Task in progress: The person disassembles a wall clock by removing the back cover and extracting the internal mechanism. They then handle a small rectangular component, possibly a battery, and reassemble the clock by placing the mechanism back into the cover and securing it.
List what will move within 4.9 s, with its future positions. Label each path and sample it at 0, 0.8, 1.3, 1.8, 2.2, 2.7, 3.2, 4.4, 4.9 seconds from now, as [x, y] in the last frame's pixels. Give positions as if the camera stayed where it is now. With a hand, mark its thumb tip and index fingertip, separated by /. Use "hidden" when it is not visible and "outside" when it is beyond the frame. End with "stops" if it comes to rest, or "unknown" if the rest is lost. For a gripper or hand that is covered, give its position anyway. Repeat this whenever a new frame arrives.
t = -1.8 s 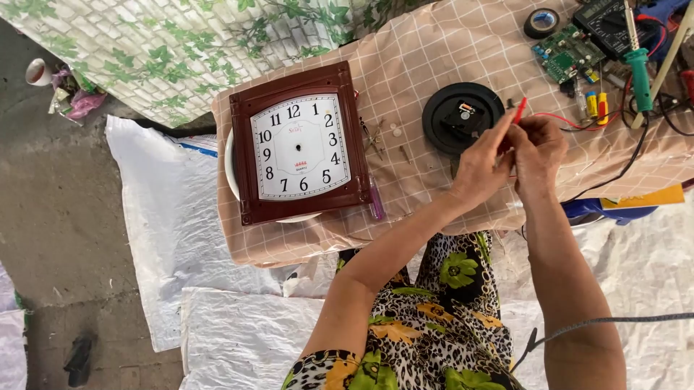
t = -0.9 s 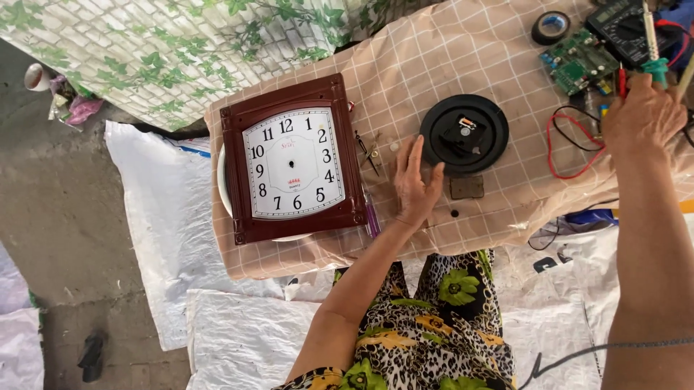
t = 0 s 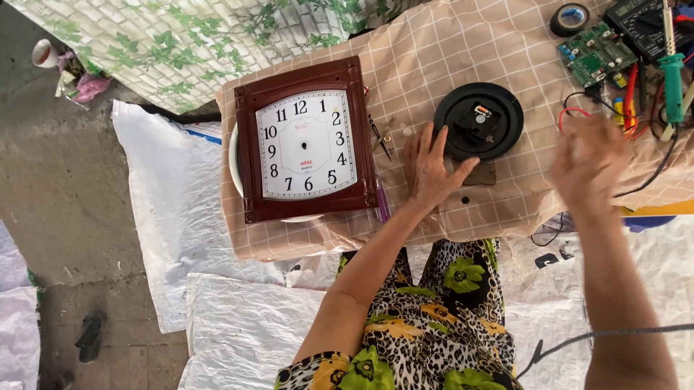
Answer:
small brown translucent rectangular cover: [480, 174] [475, 179] [485, 177] [484, 179] [478, 178] [476, 179] [478, 179] [461, 186] [456, 188]
small black knob: [465, 199] [465, 199] [467, 199] [466, 197] [454, 179] [460, 176] [476, 173] [475, 181] hidden
left hand: [474, 160]/[447, 126] [423, 189]/[429, 173] [460, 201]/[459, 194] [464, 203]/[461, 197] [456, 184]/[450, 178] [460, 179]/[457, 173] [471, 178]/[472, 170] [453, 180]/[452, 159] [450, 175]/[453, 160]
right hand: [574, 130]/[605, 128] [470, 190]/[482, 166] [479, 187]/[489, 166] [479, 188]/[488, 166] [474, 188]/[487, 164] [468, 190]/[480, 159] [468, 189]/[480, 155] [455, 196]/[472, 177] [479, 189]/[471, 181]

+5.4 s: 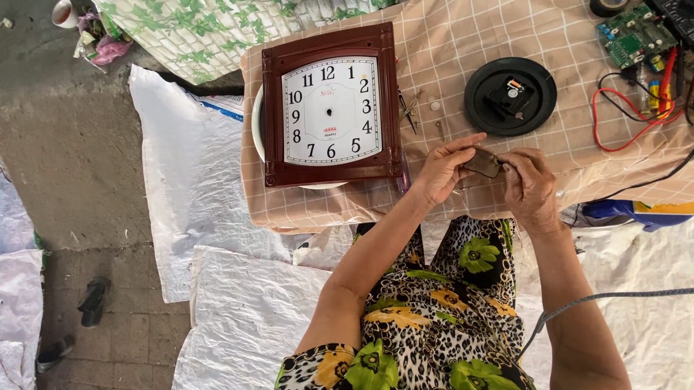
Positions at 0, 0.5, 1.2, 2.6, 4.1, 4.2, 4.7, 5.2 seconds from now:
small brown translucent rectangular cover: [483, 163] [483, 163] [484, 164] [481, 156] [485, 150] [487, 148] hidden hidden
left hand: [476, 151]/[480, 136] [475, 150]/[479, 139] [480, 150]/[484, 135] [484, 164]/[488, 149] [464, 163]/[470, 141] [461, 167]/[468, 146] [462, 173]/[467, 158] [460, 175]/[463, 164]
right hand: [508, 162]/[500, 156] [511, 163]/[505, 158] [504, 163]/[508, 156] [492, 161]/[493, 153] [506, 147]/[503, 136] [514, 146]/[506, 136] [464, 132]/[461, 125] [432, 122]/[430, 124]

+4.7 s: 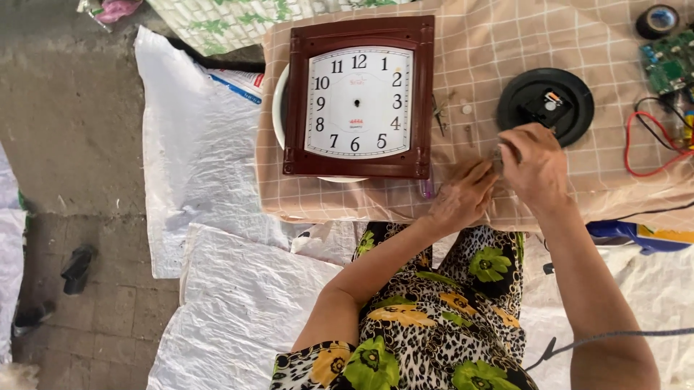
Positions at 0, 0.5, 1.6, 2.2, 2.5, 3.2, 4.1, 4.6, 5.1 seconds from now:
small white plastic gear: [466, 108] [466, 108] [466, 108] hidden hidden [570, 107] [562, 105] stops
right hand: [504, 142]/[502, 135] [468, 128]/[466, 129] [491, 118]/[489, 110] [476, 110]/[473, 114] [471, 115]/[476, 115] [581, 107]/[573, 97] [565, 93]/[565, 89] [562, 105]/[558, 101] [566, 106]/[564, 97]

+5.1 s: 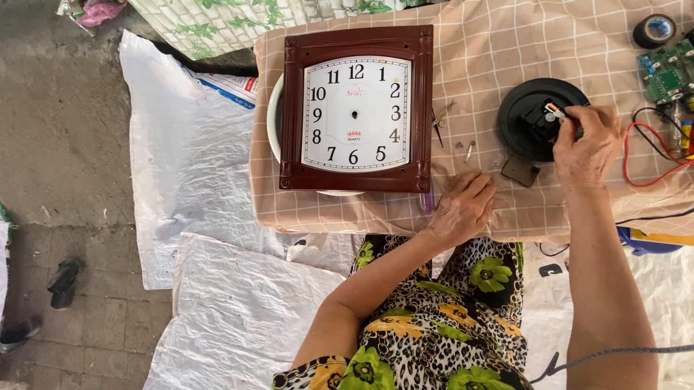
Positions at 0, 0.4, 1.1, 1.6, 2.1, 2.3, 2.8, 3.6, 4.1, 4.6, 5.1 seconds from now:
right hand: [567, 120]/[566, 110] [573, 120]/[568, 112] [572, 118]/[565, 116] [576, 116]/[566, 105] [568, 115]/[563, 111] [567, 113]/[563, 110] [563, 112]/[559, 108] [570, 116]/[565, 112] [572, 119]/[565, 109] [476, 127]/[474, 126] [471, 110]/[468, 118]

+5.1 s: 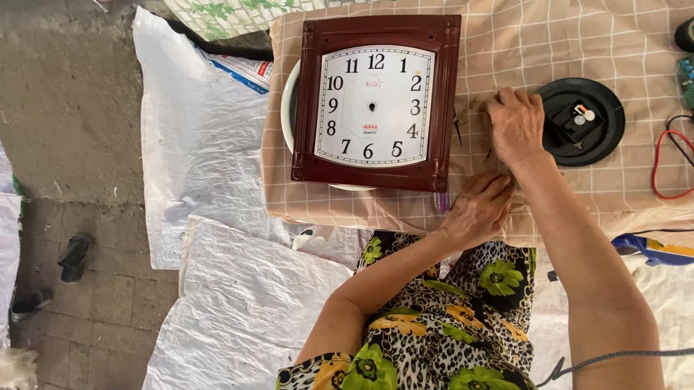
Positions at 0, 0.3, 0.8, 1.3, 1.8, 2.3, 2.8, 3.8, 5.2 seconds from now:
purple-handled screwdriver: [442, 200] [442, 200] [442, 200] [442, 200] [442, 200] [442, 200] [442, 200] [442, 200] [630, 220]
left hand: [511, 204]/[516, 189] [511, 205]/[516, 189] [512, 202]/[516, 187] [512, 202]/[517, 189] [513, 202]/[517, 188] [519, 206]/[521, 191] [509, 211]/[516, 201] [442, 180]/[444, 160] [628, 242]/[672, 251]
right hand: [495, 108]/[492, 115] [505, 105]/[503, 104] [617, 125]/[605, 115] [588, 110]/[579, 105] [598, 108]/[592, 99] [604, 168]/[603, 153] [600, 166]/[597, 157] [599, 166]/[598, 157] [618, 229]/[594, 224]

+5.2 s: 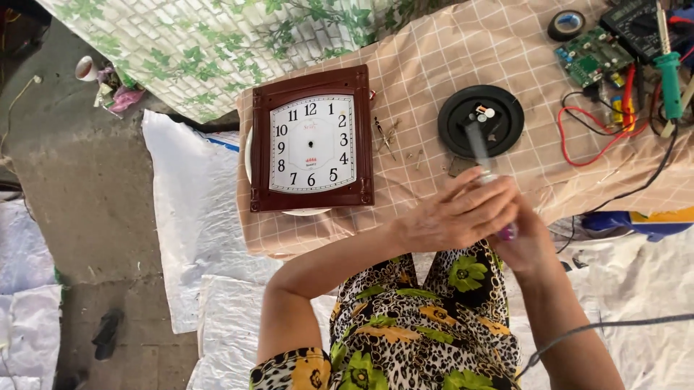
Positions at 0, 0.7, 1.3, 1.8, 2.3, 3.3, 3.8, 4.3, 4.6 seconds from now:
small white plastic gear: [489, 113] [489, 113] [489, 113] [489, 113] [468, 128] [474, 128] [474, 128] [462, 131] [460, 132]
purple-handled screwdriver: [490, 184] [616, 110] [593, 108] [585, 122] stops
black round plate with clock mechanism: [480, 122] [480, 123] [466, 134] stops
left hand: [497, 202]/[519, 200] [440, 117]/[434, 104] [426, 142]/[424, 126] [427, 146]/[425, 130] stops
right hand: [502, 196]/[486, 196] [611, 130]/[629, 116] [576, 133]/[595, 108] [481, 131]/[475, 118] [473, 125]/[464, 119] [482, 125]/[474, 122] [482, 126]/[477, 124] [464, 127]/[467, 129] [466, 127]/[466, 131]

